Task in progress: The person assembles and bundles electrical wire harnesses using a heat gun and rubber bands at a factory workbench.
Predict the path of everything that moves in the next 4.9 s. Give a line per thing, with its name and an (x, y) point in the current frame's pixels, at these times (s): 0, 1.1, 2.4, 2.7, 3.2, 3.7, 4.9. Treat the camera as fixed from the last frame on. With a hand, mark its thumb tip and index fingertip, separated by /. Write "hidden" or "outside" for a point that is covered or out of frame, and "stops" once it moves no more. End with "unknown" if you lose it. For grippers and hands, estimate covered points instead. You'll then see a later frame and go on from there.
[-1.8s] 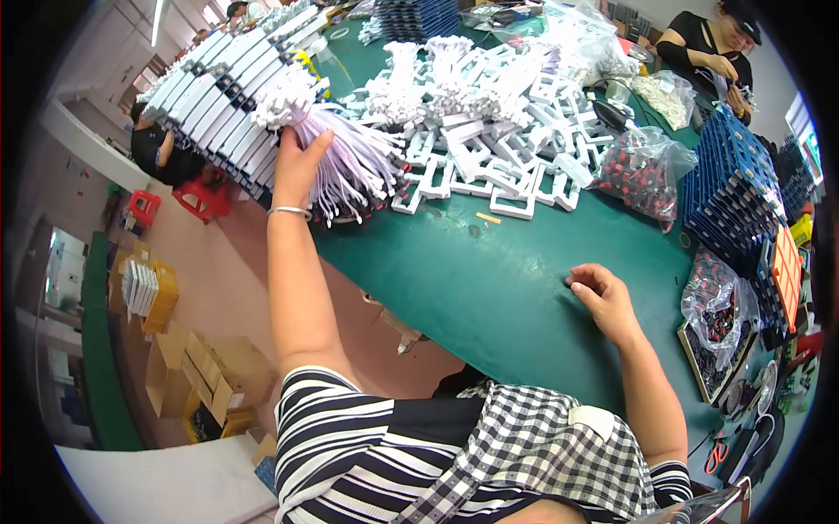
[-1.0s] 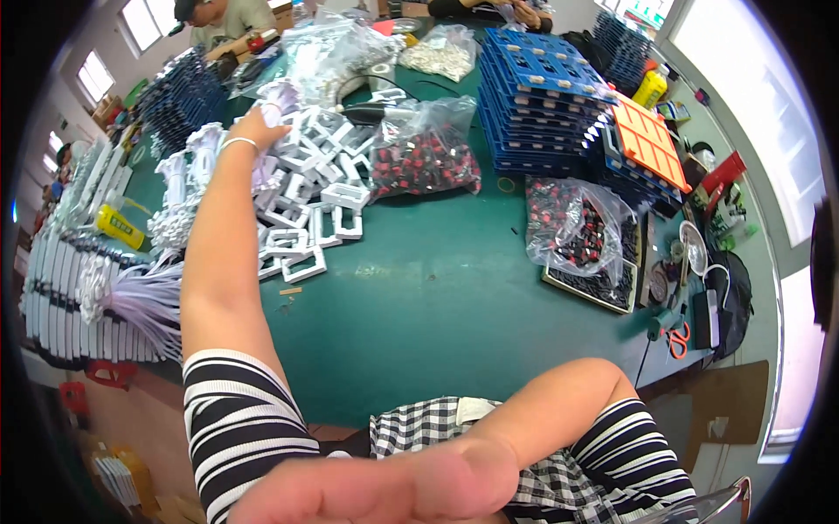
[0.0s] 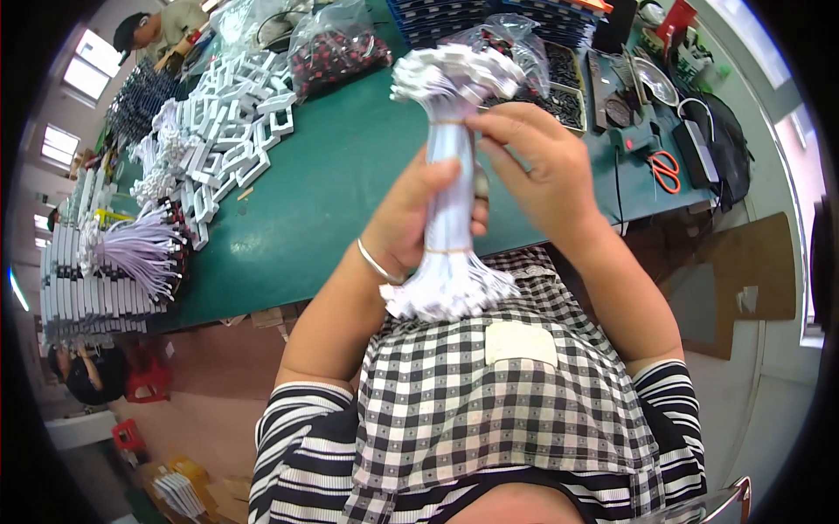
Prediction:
white wire bundle with connectors: (450, 183) (451, 162) (405, 162) (422, 175) (423, 180) (346, 142) (341, 169)
tan rubber band: (448, 250) (456, 227) (422, 218) (428, 239) (431, 228) (429, 221) (362, 235)
left hand: (442, 156)/(461, 135) (464, 148)/(475, 132) (392, 116)/(426, 97) (421, 137)/(443, 111) (420, 136)/(448, 129) (324, 107)/(318, 101) (294, 131)/(373, 71)
right hand: (494, 141)/(487, 119) (477, 150)/(481, 140) (471, 208)/(466, 196) (459, 239)/(451, 219) (462, 224)/(464, 217) (456, 269)/(437, 266) (401, 246)/(394, 238)

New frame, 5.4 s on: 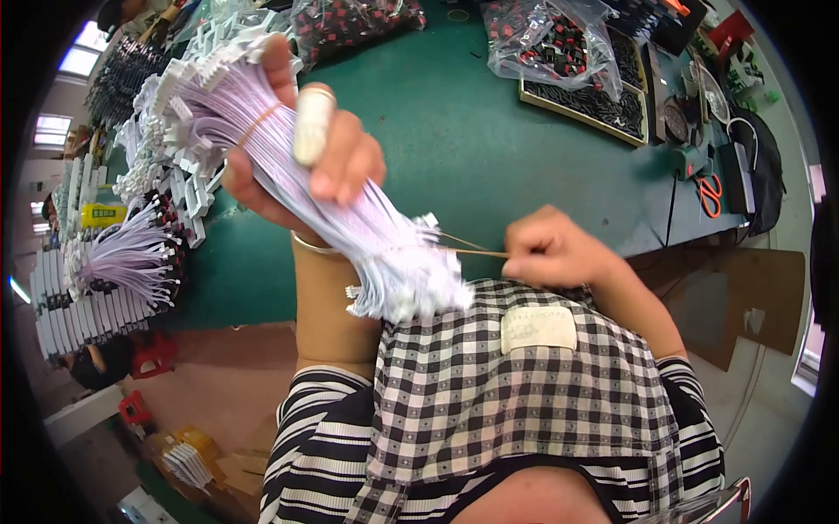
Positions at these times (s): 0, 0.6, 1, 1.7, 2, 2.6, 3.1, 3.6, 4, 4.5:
white wire bundle with connectors: (308, 181) (341, 128) (316, 189) (304, 200) (304, 205) (325, 202) (300, 187) (352, 161) (357, 164) (338, 170)
tan rubber band: (461, 249) (445, 254) (437, 259) (414, 273) (409, 276) (513, 155) hidden hidden hidden hidden
small clear bag of red and black switches: (552, 47) (552, 47) (552, 47) (552, 47) (552, 47) (552, 47) (552, 47) (552, 47) (552, 47) (529, 8)
left hand: (220, 165)/(287, 30) (287, 89)/(305, 85) (233, 142)/(301, 42) (225, 174)/(284, 46) (221, 181)/(281, 47) (266, 168)/(337, 46) (219, 179)/(258, 48) (280, 141)/(329, 48) (295, 146)/(352, 58) (275, 153)/(340, 55)
right hand: (512, 265)/(534, 263) (475, 315)/(451, 307) (510, 176)/(496, 154) (443, 252)/(434, 246) (455, 245)/(434, 232) (540, 141)/(535, 145) (552, 179)/(550, 177) (734, 171)/(732, 158) (585, 98)/(573, 24) outside

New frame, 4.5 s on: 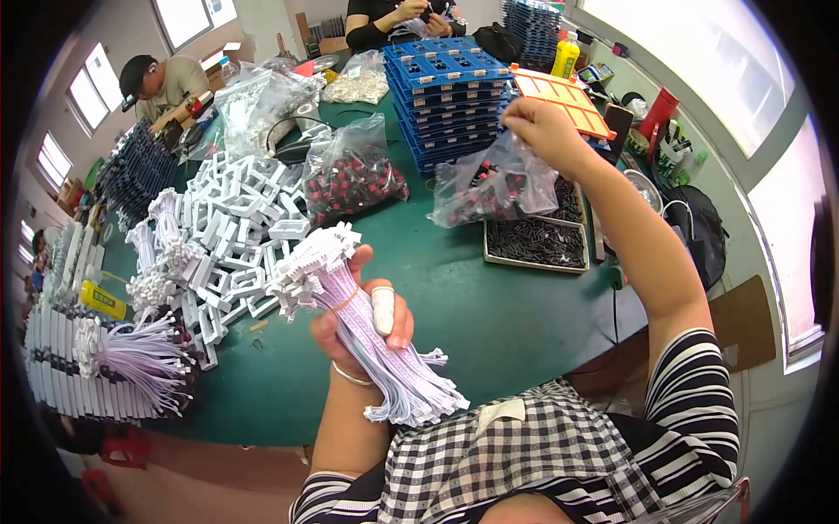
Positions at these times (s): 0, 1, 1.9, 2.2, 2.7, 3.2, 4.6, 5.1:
white wire bundle with connectors: (367, 333) (356, 326) (426, 296) (409, 304) (412, 291) (448, 360) (485, 358) (527, 350)
small clear bag of red and black switches: (493, 186) (371, 156) stops
left hand: (320, 316)/(364, 242) (309, 313)/(351, 235) (453, 306)/(439, 274) (428, 326)/(425, 277) (394, 306)/(394, 276) (459, 340)/(454, 275) (521, 357)/(530, 284) (548, 356)/(550, 269)
right hand: (505, 123)/(503, 124) (430, 138)/(427, 128) (473, 345)/(458, 304) (497, 303)/(482, 276) (515, 276)/(502, 244) (376, 335)/(334, 221) (452, 377)/(407, 259) (556, 337)/(509, 205)

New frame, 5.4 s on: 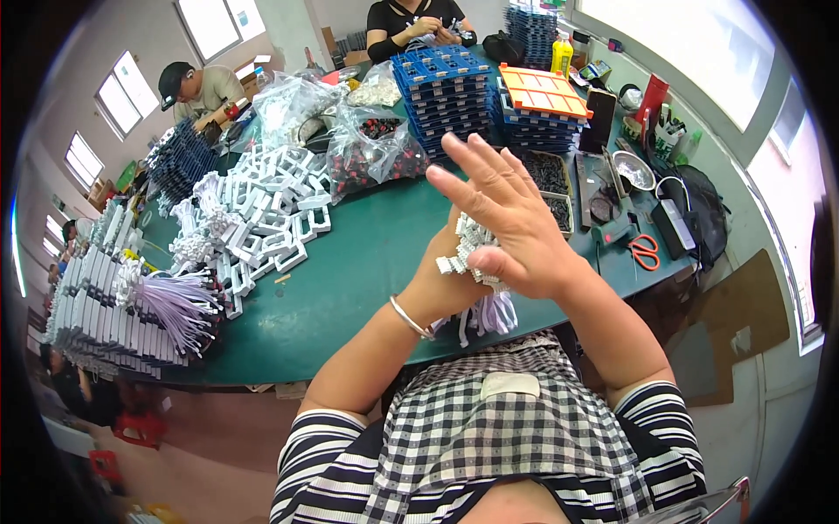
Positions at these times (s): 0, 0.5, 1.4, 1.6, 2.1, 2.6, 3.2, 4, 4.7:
white wire bundle with connectors: (480, 269) (480, 282) (475, 238) (492, 238) (423, 223) (413, 237) (391, 254) (399, 258) (401, 260)
left hand: (519, 272)/(499, 183) (510, 309)/(485, 190) (495, 233)/(477, 174) (496, 265)/(472, 211) (353, 240)/(361, 220) (410, 267)/(421, 254) (393, 289)/(399, 263) (398, 289)/(402, 268) (384, 282)/(400, 263)
right hand: (454, 275)/(434, 174) (528, 238)/(461, 153) (484, 274)/(470, 228) (491, 255)/(487, 221) (470, 252)/(463, 233) (437, 270)/(430, 250) (456, 276)/(449, 261) (415, 288)/(405, 271) (429, 267)/(419, 221)

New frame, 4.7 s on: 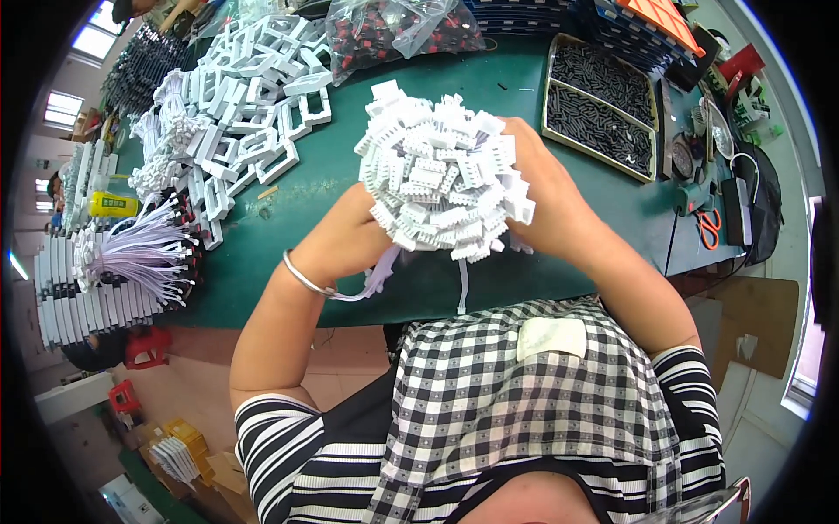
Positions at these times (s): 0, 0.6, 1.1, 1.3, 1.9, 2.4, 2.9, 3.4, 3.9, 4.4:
white wire bundle with connectors: (439, 183) (438, 263) (429, 205) (403, 149) (429, 121) (420, 152) (415, 146) (411, 154) (417, 160) (413, 165)
left hand: (412, 213)/(436, 185) (444, 233)/(449, 222) (320, 136)/(336, 124) (308, 121)/(325, 127) (413, 150)/(437, 125) (409, 187)/(418, 158) (411, 176)/(433, 163) (408, 178)/(419, 151) (405, 185)/(420, 157) (392, 193)/(400, 163)
right hand: (479, 196)/(475, 129) (448, 202)/(431, 196) (481, 113)/(475, 125) (498, 88)/(488, 116) (446, 145)/(440, 133) (461, 178)/(466, 175) (453, 193)/(453, 174) (482, 206)/(492, 185) (452, 198)/(461, 192) (443, 149)/(435, 82)

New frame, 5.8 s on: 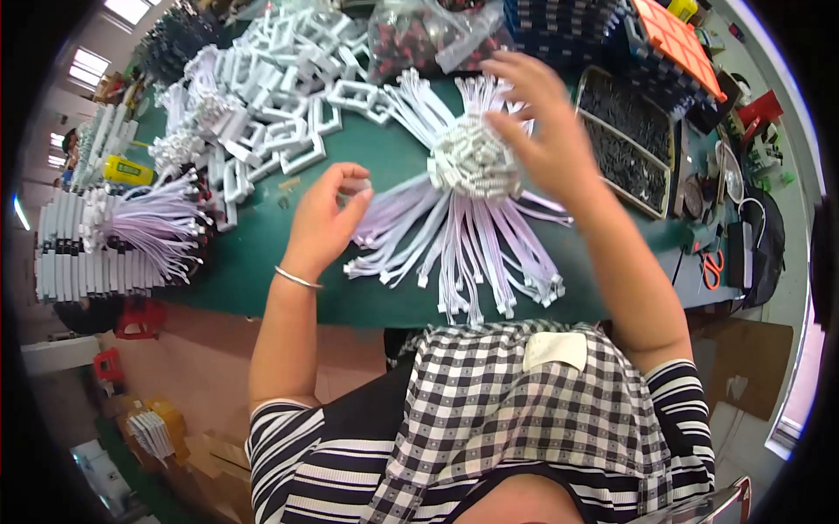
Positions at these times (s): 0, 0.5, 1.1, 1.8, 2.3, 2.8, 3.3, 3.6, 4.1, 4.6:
white wire bundle with connectors: (469, 177) (438, 196) (454, 195) (458, 203) (440, 187) (438, 192) (433, 189) (420, 186) (422, 179) (432, 177)
left hand: (368, 194)/(364, 177) (373, 245)/(365, 228) (345, 138)/(364, 96) (254, 95)/(256, 74) (364, 179)/(358, 159) (406, 219)/(403, 201) (378, 188)/(387, 180) (367, 176)/(386, 166) (436, 207)/(440, 139) (421, 185)/(434, 182)
right hand: (486, 127)/(487, 87) (510, 215)/(501, 197) (503, 179)/(482, 160) (494, 173)/(480, 161) (531, 220)/(517, 181) (536, 246)/(520, 217) (551, 236)/(542, 212) (489, 248)/(490, 218) (488, 161)/(501, 156) (547, 210)/(557, 211)

